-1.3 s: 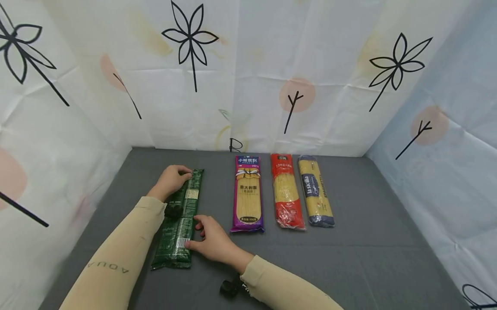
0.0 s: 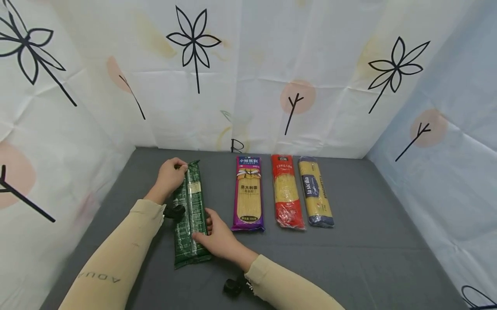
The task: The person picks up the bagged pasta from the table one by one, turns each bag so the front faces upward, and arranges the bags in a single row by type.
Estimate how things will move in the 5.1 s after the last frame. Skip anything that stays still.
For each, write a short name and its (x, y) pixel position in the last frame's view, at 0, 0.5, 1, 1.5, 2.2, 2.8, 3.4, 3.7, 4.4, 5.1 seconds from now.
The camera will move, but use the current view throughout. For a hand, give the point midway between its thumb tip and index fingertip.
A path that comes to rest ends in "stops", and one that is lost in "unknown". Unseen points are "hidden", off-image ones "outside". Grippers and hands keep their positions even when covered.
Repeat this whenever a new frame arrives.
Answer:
green Olivoila pasta bag: (189, 213) (197, 206) (200, 204) (206, 198) (210, 185) (208, 181) (206, 182) (203, 187) (206, 197) (208, 195)
left hand: (185, 166) (191, 160) (197, 158) (198, 156) (195, 148) (192, 151) (188, 153) (187, 154) (191, 161) (201, 183)
right hand: (197, 221) (203, 218) (205, 214) (207, 209) (212, 199) (211, 201) (204, 204) (213, 203) (213, 214) (213, 208)

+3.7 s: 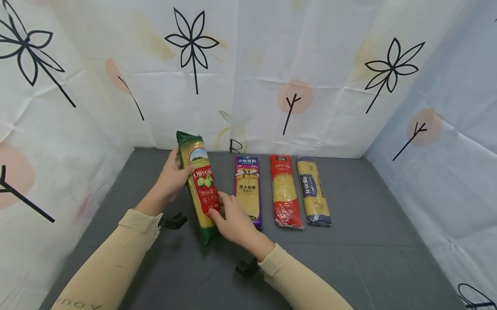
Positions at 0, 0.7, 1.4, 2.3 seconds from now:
green Olivoila pasta bag: (201, 187) (204, 197) (206, 195) (201, 197)
left hand: (185, 154) (190, 161) (200, 183) (193, 192)
right hand: (211, 202) (211, 213) (211, 207) (207, 206)

